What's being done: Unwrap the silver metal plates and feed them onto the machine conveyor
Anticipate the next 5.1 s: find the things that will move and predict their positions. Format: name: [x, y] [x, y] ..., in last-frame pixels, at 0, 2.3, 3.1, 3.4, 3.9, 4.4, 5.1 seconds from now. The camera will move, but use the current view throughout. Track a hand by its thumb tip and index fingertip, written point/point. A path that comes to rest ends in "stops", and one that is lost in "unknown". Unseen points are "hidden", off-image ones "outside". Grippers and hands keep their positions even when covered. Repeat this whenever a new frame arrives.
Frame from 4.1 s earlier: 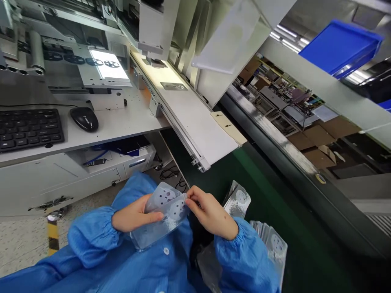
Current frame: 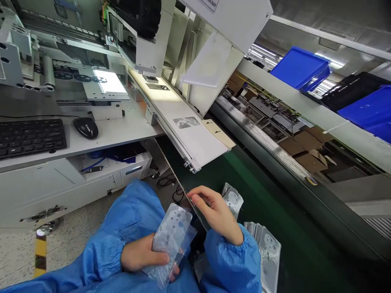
silver metal plate: [169, 240] [202, 143] [181, 116] stops
silver metal plate: hidden hidden [267, 263] [267, 263] [271, 264] [282, 269] outside
silver metal plate: hidden hidden hidden hidden hidden [262, 253] [265, 243]
clear plastic sleeves: [169, 248] hidden outside outside hidden hidden hidden
clear plastic sleeves: hidden hidden hidden hidden hidden [282, 273] outside
right hand: [191, 195]/[187, 198] [206, 143]/[206, 140] outside outside [278, 273]/[277, 277] [295, 274]/[292, 278] outside

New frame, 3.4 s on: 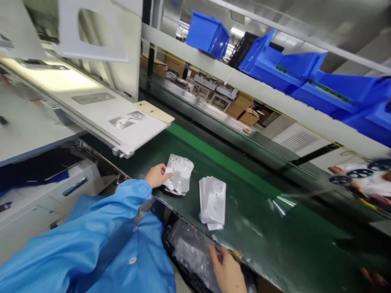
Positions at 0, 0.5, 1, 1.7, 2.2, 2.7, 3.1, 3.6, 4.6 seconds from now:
silver metal plate: [215, 200] [218, 199] [225, 198] [249, 211] [172, 189] [104, 245] [96, 232] [115, 180] [155, 129]
silver metal plate: hidden hidden [209, 195] [210, 187] hidden hidden hidden [84, 199] [16, 208]
clear plastic sleeves: hidden hidden [223, 202] [246, 217] [170, 196] [107, 252] [99, 240] [83, 223] [57, 188]
left hand: [172, 173]/[167, 174] [210, 205]/[213, 196] [211, 206]/[214, 196] [208, 184]/[206, 172] [174, 186]/[178, 185] [104, 252]/[127, 250] [92, 242]/[112, 254] [81, 199]/[96, 195] [38, 195]/[44, 199]
right hand: [212, 242]/[212, 249] [222, 202]/[224, 206] [230, 197]/[231, 200] [254, 214]/[254, 218] [177, 197]/[177, 196] [108, 210]/[121, 212] [118, 184]/[124, 196] [127, 160]/[138, 164] [164, 130]/[170, 131]

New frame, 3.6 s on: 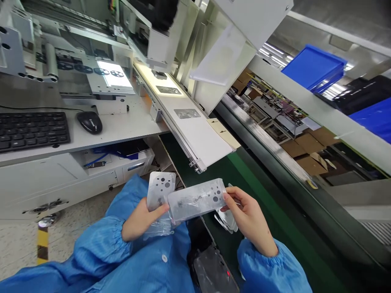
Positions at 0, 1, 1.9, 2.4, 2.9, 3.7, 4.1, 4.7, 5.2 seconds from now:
silver metal plate: [197, 200] [245, 167] [202, 136] [203, 131] stops
silver metal plate: [159, 197] [117, 179] [124, 198] [165, 213] [180, 261] [202, 186] stops
silver metal plate: hidden hidden hidden hidden hidden [260, 258] [260, 258] [263, 267] outside
silver metal plate: hidden hidden hidden hidden hidden hidden hidden [255, 247] [282, 268]
clear plastic sleeves: [158, 221] [141, 175] [136, 209] [182, 244] [181, 248] [179, 256] outside hidden hidden
clear plastic sleeves: hidden hidden hidden hidden hidden hidden hidden [265, 273] outside
left hand: [170, 205]/[171, 200] [137, 181]/[135, 183] [139, 200]/[139, 207] [179, 212]/[178, 214] [190, 268]/[187, 268] [198, 247]/[196, 234] [263, 267]/[252, 261] [260, 274]/[255, 257] [296, 292]/[278, 263]
right hand: [221, 192]/[220, 194] [263, 177]/[263, 177] [197, 136]/[201, 134] [198, 245]/[190, 233] [214, 259]/[213, 243] [195, 262]/[193, 246] outside [278, 271]/[272, 273] outside

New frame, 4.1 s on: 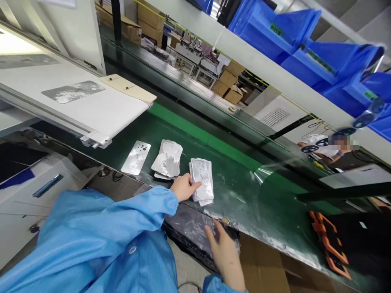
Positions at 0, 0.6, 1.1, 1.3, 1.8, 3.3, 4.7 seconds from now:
silver metal plate: [202, 179] [203, 184] [221, 190] [189, 202] [105, 236] [85, 91] [65, 86]
silver metal plate: hidden [189, 175] [204, 176] [174, 190] [107, 220] hidden hidden
clear plastic sleeves: hidden [203, 187] [216, 188] [185, 205] [81, 253] hidden hidden
left hand: [199, 184]/[192, 186] [198, 190]/[194, 181] [214, 185]/[207, 175] [183, 197]/[183, 192] [100, 225]/[115, 219] unknown
right hand: [207, 223]/[209, 218] [206, 180]/[206, 183] [228, 183]/[226, 183] [194, 194]/[194, 192] [107, 237]/[113, 236] [80, 103]/[82, 99] [61, 166]/[67, 164]

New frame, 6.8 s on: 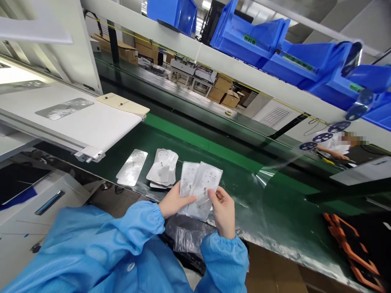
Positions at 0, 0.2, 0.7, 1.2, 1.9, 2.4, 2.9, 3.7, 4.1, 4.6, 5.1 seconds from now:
silver metal plate: [205, 190] [211, 195] [227, 208] [187, 203] [87, 265] [107, 173] [92, 119] [81, 116] [30, 104] [56, 108] [4, 97]
silver metal plate: [188, 186] [194, 185] [185, 186] [174, 188] [89, 244] [88, 247] [56, 240] [60, 231] [66, 228] [64, 230] [57, 236]
clear plastic sleeves: [199, 194] [204, 196] [218, 210] [181, 203] [91, 278] [87, 257] [57, 246] [64, 234] [70, 231] [69, 232] [58, 244]
left hand: [198, 196]/[193, 186] [198, 187]/[196, 180] [210, 182]/[205, 169] unknown
right hand: [209, 189]/[207, 187] [216, 194]/[214, 192] [232, 207]/[225, 207] [199, 202]/[192, 204] [120, 215]/[131, 219] [127, 144]/[137, 148] [107, 102]/[110, 100] [73, 118]/[82, 114] [61, 122]/[66, 122] [62, 123]/[65, 119] [30, 138]/[40, 134]

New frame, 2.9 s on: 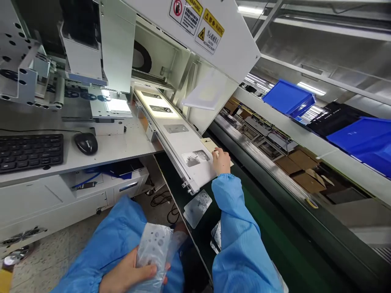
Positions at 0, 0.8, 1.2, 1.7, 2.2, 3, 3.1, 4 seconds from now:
silver metal plate: [196, 158] [194, 155] [190, 147] [190, 148] [182, 140] stops
silver metal plate: [152, 254] [155, 247] [158, 248] [156, 248] [155, 252] [172, 278] [173, 275] [167, 263]
clear plastic sleeves: [151, 262] [156, 253] [160, 254] [159, 253] [154, 263] [165, 292] [166, 290] [168, 270]
left hand: [157, 267]/[161, 256] [160, 254]/[163, 247] [162, 257]/[165, 247] [159, 261]/[164, 250] [163, 257]/[166, 248] outside outside outside/[165, 282]
right hand: [214, 153]/[214, 150] [190, 154]/[192, 151] [199, 167]/[196, 164] [185, 157]/[185, 153] [183, 170]/[182, 166] [186, 251]/[187, 248] [187, 251]/[188, 247] [192, 216]/[189, 219]

